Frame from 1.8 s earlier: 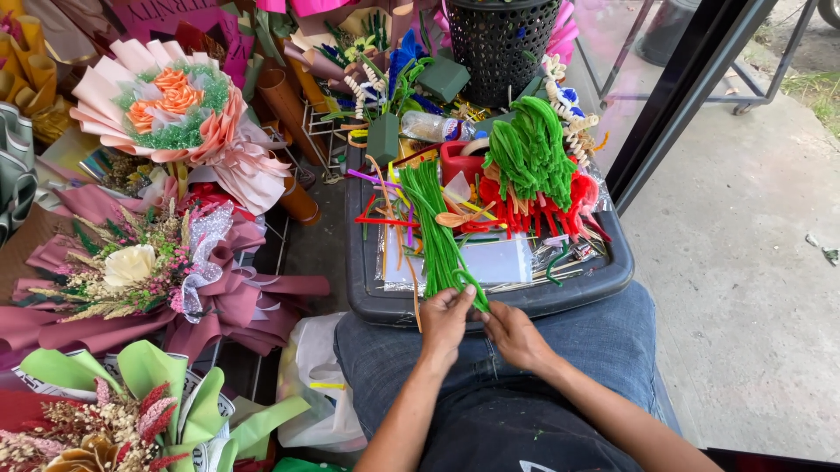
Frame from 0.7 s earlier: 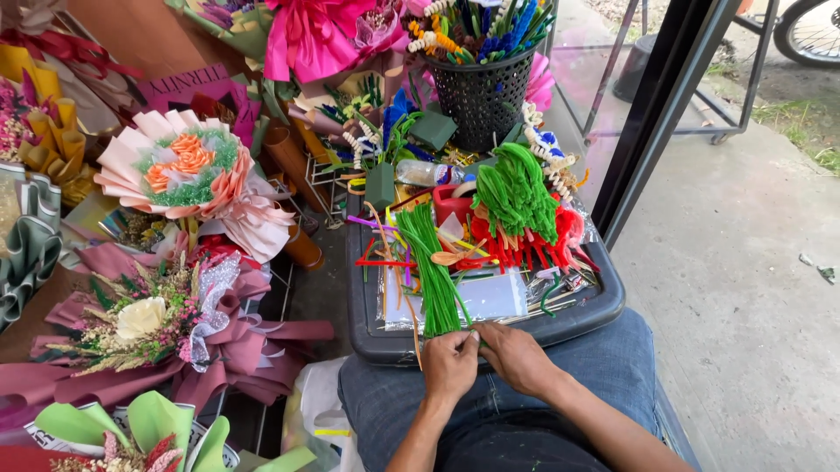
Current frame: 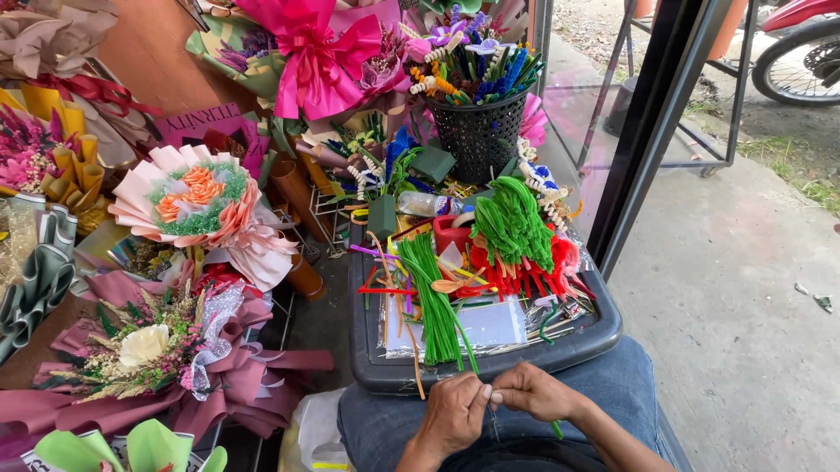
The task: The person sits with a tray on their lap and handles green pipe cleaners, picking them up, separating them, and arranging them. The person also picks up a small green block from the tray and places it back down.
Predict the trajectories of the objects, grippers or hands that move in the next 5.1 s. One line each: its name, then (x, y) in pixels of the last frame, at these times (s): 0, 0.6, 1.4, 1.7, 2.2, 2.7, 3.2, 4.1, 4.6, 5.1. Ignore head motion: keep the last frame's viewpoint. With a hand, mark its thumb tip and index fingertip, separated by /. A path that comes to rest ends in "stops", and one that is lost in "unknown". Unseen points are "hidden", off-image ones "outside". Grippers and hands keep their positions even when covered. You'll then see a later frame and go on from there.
small bunch of bent green pipe cleaners: (496, 396) (495, 396) (491, 396) (495, 394) (481, 370) (479, 374) (484, 369) (478, 380) (491, 401) (492, 386)
left hand: (489, 387)/(486, 405) (477, 358)/(478, 360) (475, 368)/(477, 356) (476, 366)/(477, 355) (443, 345)/(447, 337) (438, 341)/(438, 337) (474, 361)/(478, 358) (476, 365)/(479, 369) (495, 388)/(499, 389) (488, 401)/(491, 391)
right hand: (489, 395)/(498, 413) (480, 375)/(480, 373) (492, 376)/(490, 370) (490, 373)/(488, 371) (499, 383)/(496, 374) (500, 362)/(507, 358) (490, 377)/(491, 382) (493, 382)/(487, 389) (500, 387)/(476, 354) (541, 351)/(518, 336)

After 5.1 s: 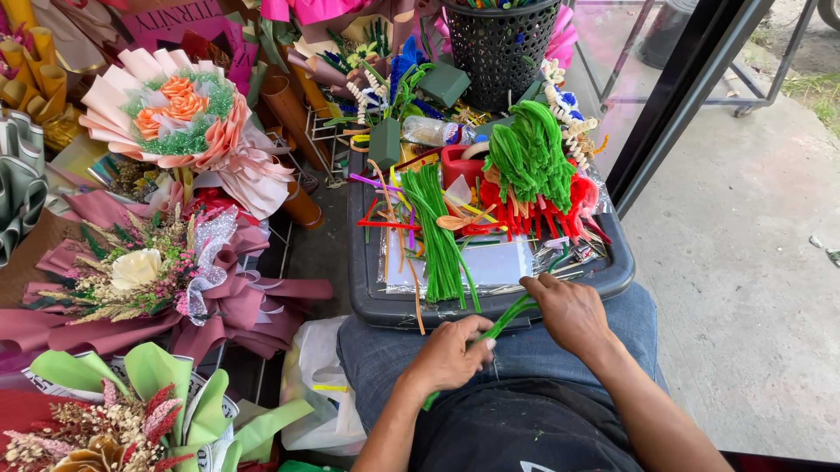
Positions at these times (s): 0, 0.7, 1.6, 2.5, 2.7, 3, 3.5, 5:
small bunch of bent green pipe cleaners: (497, 328) (494, 289) (530, 283) (516, 323) (511, 327) (498, 311) (499, 324) (494, 316)
left hand: (494, 342)/(496, 333) (484, 308)/(484, 321) (499, 318)/(504, 320) (483, 321)/(491, 319) (489, 325)/(494, 324) (497, 326)/(495, 331) (488, 319)/(496, 325) (484, 314)/(493, 315)
right hand: (551, 296)/(527, 279) (526, 301)/(541, 271) (507, 300)/(498, 304) (510, 317)/(503, 316) (504, 315)/(503, 318) (502, 312)/(513, 325) (500, 314)/(505, 322) (498, 315)/(494, 314)

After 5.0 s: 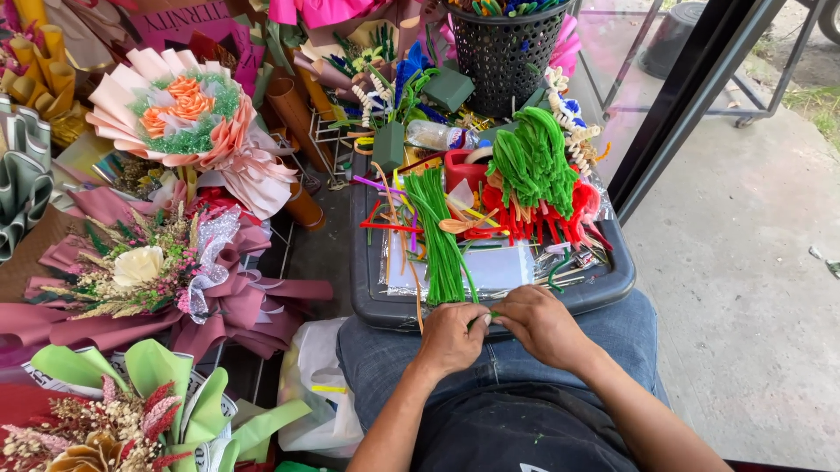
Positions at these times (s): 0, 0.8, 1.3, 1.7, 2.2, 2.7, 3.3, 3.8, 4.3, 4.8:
small bunch of bent green pipe cleaners: (493, 317) (492, 334) (497, 331) (499, 331) (504, 322) (503, 334) (495, 334) (486, 323) (496, 321) (496, 328)
left hand: (484, 315)/(493, 317) (488, 309)/(484, 310) (489, 312)/(489, 311) (492, 321)/(497, 324) (504, 324)/(507, 329) (509, 330)/(510, 335) (502, 330)/(506, 336) (488, 322)/(493, 332) (491, 317)/(501, 329) (493, 321)/(491, 291)
right hand: (498, 317)/(494, 315) (500, 293)/(488, 298) (497, 294)/(492, 299) (493, 286)/(487, 289) (506, 288)/(498, 285) (504, 286)/(485, 283) (500, 299)/(496, 293) (494, 304)/(496, 285) (494, 302)/(495, 303) (496, 317)/(501, 318)

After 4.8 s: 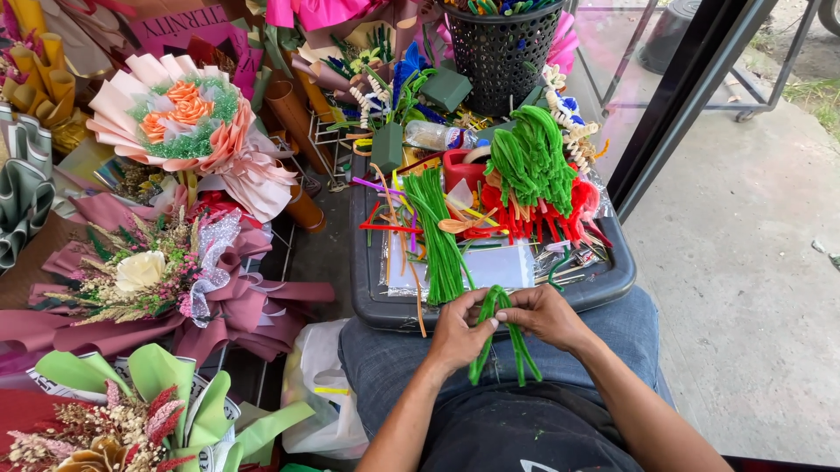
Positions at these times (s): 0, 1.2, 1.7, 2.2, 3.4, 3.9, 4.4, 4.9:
left hand: (494, 321)/(491, 290) (483, 294)/(486, 295) (487, 305)/(482, 303) (485, 308)/(481, 300) (494, 320)/(496, 324) (489, 325)/(488, 329) (491, 325)/(489, 328) (497, 319)/(493, 320)
right hand: (497, 317)/(501, 318) (496, 312)/(489, 307) (491, 311)/(491, 305) (493, 306)/(494, 307) (493, 314)/(492, 298) (493, 315)/(495, 304) stops

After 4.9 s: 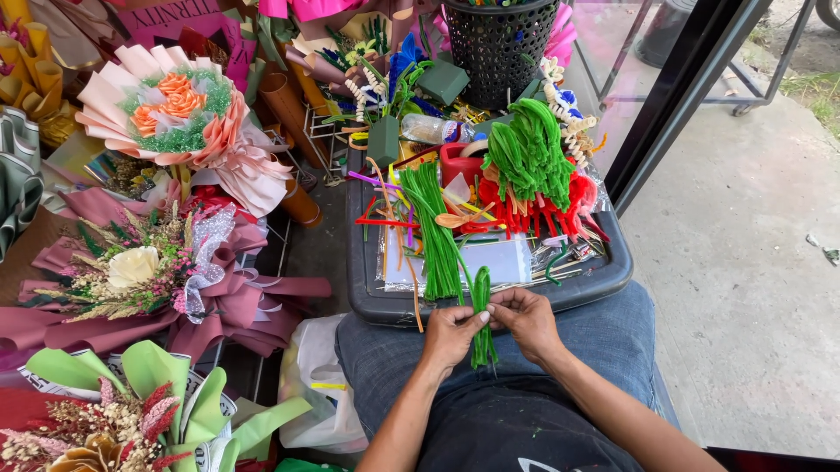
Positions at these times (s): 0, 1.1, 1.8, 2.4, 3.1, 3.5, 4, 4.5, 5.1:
small bunch of bent green pipe cleaners: (482, 317) (466, 286) (468, 288) (481, 328) (486, 330) (487, 328) (487, 325) (483, 327) (491, 323)
left hand: (495, 314)/(491, 315) (488, 300)/(487, 292) (462, 268)/(461, 277) (479, 274)/(475, 290) (477, 276)/(481, 289) (483, 273)/(488, 286) (487, 280)/(486, 292) (487, 280)/(491, 290) (490, 287)/(486, 280)
right hand: (487, 306)/(491, 301) (482, 311)/(481, 336) (485, 311)/(477, 335) (485, 294)/(477, 301) (481, 299)/(477, 318) (471, 310)/(472, 326) (490, 302)/(487, 305) (487, 306)/(483, 315) (488, 303)/(489, 310)

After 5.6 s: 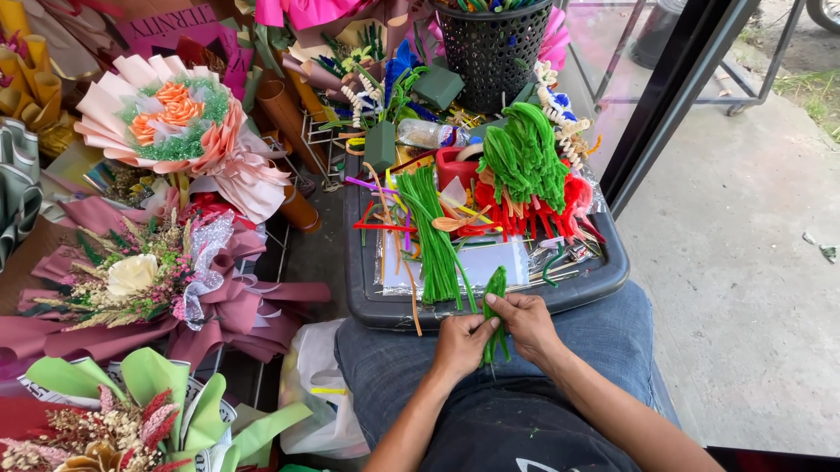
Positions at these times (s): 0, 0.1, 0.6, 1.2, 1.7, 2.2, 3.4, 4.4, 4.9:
small bunch of bent green pipe cleaners: (495, 313) (494, 314) (483, 310) (467, 297) (461, 287) (463, 293) (465, 283) (457, 291) (462, 286)
left hand: (492, 323)/(493, 336) (493, 323)/(493, 337) (488, 316)/(491, 332) (477, 299)/(482, 301) (474, 296)/(483, 304) (467, 292)/(477, 294) (481, 282)/(481, 288) (450, 268)/(454, 248) (477, 294)/(470, 260)
right hand: (491, 299)/(491, 306) (487, 295)/(487, 303) (487, 289)/(473, 297) (481, 309)/(480, 323) (477, 318)/(475, 328) (484, 308)/(478, 323) (487, 310)/(481, 330) (479, 319)/(479, 340) (483, 313)/(480, 331)

